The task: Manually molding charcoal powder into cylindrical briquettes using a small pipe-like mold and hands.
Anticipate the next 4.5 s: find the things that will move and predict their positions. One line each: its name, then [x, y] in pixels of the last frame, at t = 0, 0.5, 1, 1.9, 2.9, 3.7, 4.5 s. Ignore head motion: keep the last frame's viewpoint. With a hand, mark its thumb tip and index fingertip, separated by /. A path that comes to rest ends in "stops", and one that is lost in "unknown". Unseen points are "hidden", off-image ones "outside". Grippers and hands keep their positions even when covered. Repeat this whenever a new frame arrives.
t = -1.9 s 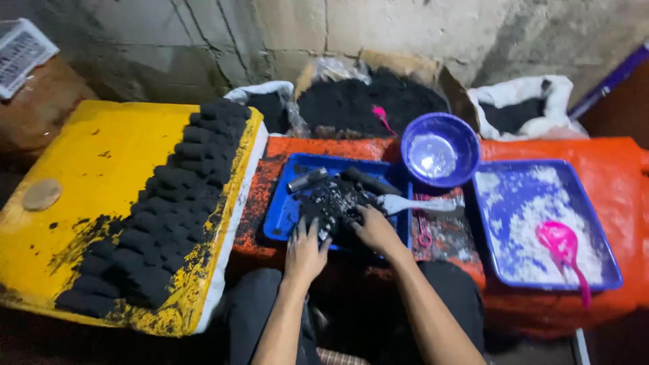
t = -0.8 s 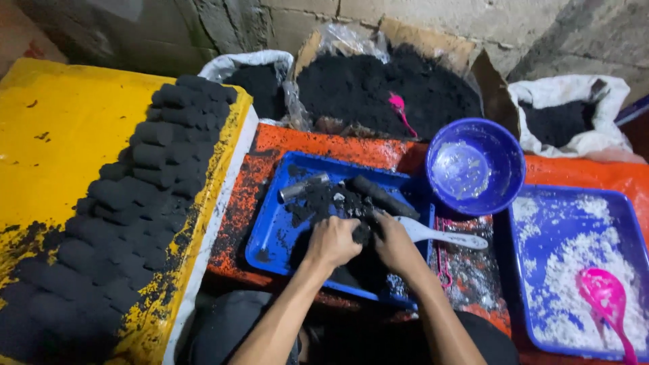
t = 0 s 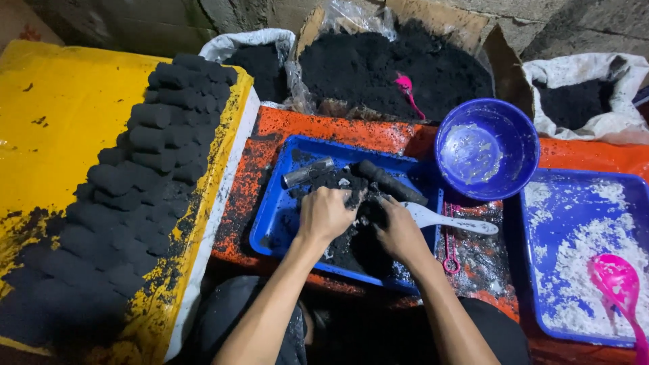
left hand: [350, 206]/[351, 200] [335, 204]/[335, 200] [330, 210]/[331, 204] [334, 205]/[332, 191] [349, 199]/[354, 180] [367, 216]/[361, 198] [352, 214]/[348, 209]
right hand: [376, 229]/[379, 198] [378, 227]/[379, 196] [378, 233]/[373, 201] [353, 259]/[337, 242] [363, 201]/[365, 194] [366, 200]/[367, 196] [386, 211]/[385, 204]

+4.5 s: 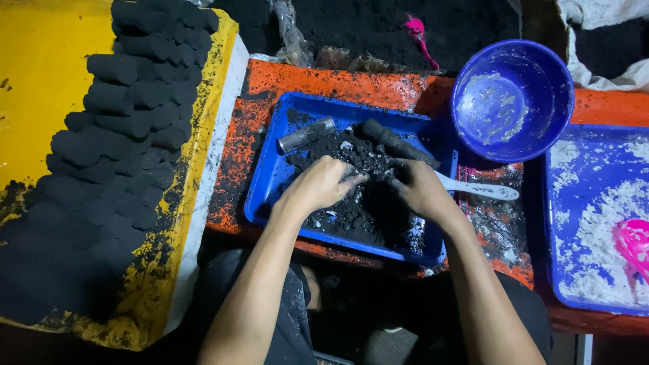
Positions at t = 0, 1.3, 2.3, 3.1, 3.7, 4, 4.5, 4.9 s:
left hand: [354, 184]/[350, 177] [348, 182]/[344, 177] [346, 173]/[342, 166] [342, 173]/[344, 164] [348, 167]/[343, 168] [344, 172]/[340, 167] [340, 164]/[349, 144] [341, 175]/[345, 155]
right hand: [394, 179]/[393, 170] [395, 199]/[395, 173] [388, 181]/[384, 177] [371, 192]/[368, 190] [382, 176]/[381, 176] [384, 190]/[384, 165] [373, 202]/[363, 167] [378, 204]/[368, 177]

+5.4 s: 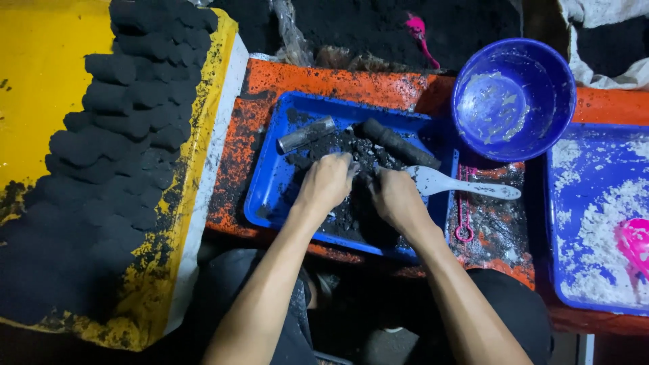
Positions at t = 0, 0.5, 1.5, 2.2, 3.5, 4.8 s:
left hand: [350, 172]/[350, 162] [347, 167]/[342, 166] [351, 187]/[355, 175] [358, 188]/[365, 173] [349, 157]/[340, 158] [338, 156]/[337, 151]
right hand: [373, 188]/[372, 188] [381, 195]/[384, 181] [385, 188]/[389, 165] [394, 190]/[395, 158] [352, 206]/[343, 191] [371, 181]/[375, 175]

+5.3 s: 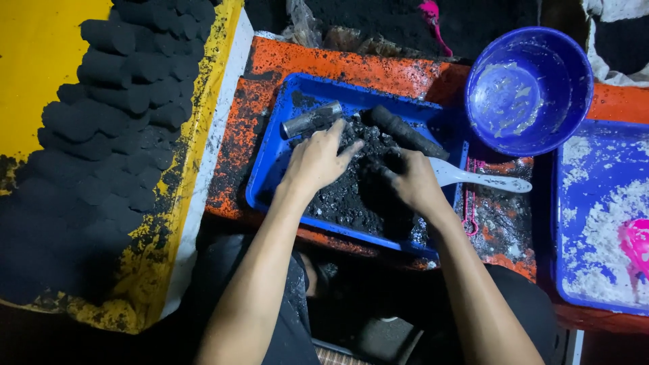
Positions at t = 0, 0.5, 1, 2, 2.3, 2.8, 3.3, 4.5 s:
black charcoal mixture with white flecks: [365, 179] [366, 180] [366, 179] [364, 182] [367, 178] [363, 165] [364, 170] [367, 177]
left hand: [356, 146]/[344, 128] [358, 144]/[344, 127] [355, 152]/[344, 127] [370, 156]/[345, 163] [347, 152]/[338, 140] [346, 200]/[346, 170] [350, 169]/[348, 162] [354, 163]/[352, 151]
right hand: [384, 170]/[383, 162] [385, 173]/[397, 141] [389, 192]/[387, 157] [396, 202]/[389, 171] [415, 232]/[415, 188] [383, 201]/[376, 180] [386, 178]/[377, 160] [375, 187]/[378, 154]

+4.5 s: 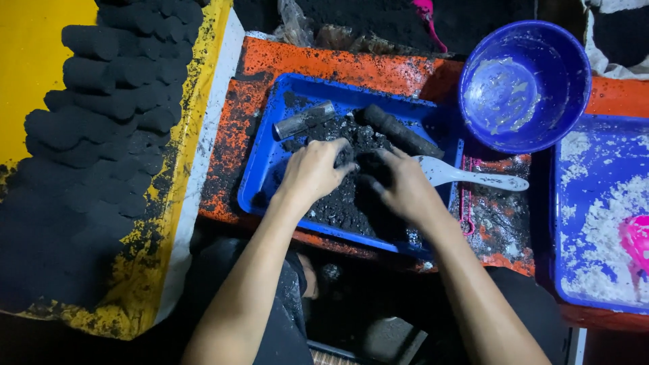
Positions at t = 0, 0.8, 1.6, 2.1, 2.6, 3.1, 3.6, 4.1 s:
left hand: [347, 164]/[345, 152] [360, 170]/[358, 156] [340, 149]/[336, 143] [339, 151]/[335, 138] [351, 190]/[349, 140] [342, 176]/[349, 156] [357, 154]/[354, 150] [343, 167]/[342, 158]
right hand: [368, 188]/[371, 155] [371, 183]/[371, 162] [345, 200]/[351, 153] [373, 183]/[373, 161] [377, 172]/[387, 137] [384, 181]/[383, 167] [387, 187]/[385, 161] [387, 182]/[383, 148]

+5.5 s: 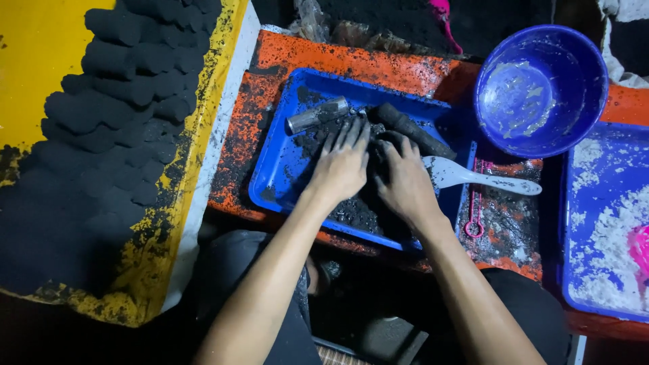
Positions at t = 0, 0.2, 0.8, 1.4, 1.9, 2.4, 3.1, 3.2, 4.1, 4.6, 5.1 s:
left hand: [362, 155]/[366, 126] [369, 163]/[378, 148] [362, 180]/[369, 152] [354, 175]/[360, 154] [356, 174]/[361, 166] [355, 166]/[360, 146] [369, 187]/[370, 161] [369, 184]/[373, 163] [359, 163]/[352, 153] [353, 164]/[352, 148] [355, 159]/[354, 144]
right hand: [375, 178]/[383, 142] [385, 182]/[392, 145] [390, 189]/[384, 157] [377, 184]/[379, 179] [381, 176]/[381, 157] [390, 178]/[387, 165] [402, 184]/[396, 150] [402, 184]/[395, 152] [390, 219]/[383, 198] [365, 215]/[358, 199] [385, 176]/[388, 190]

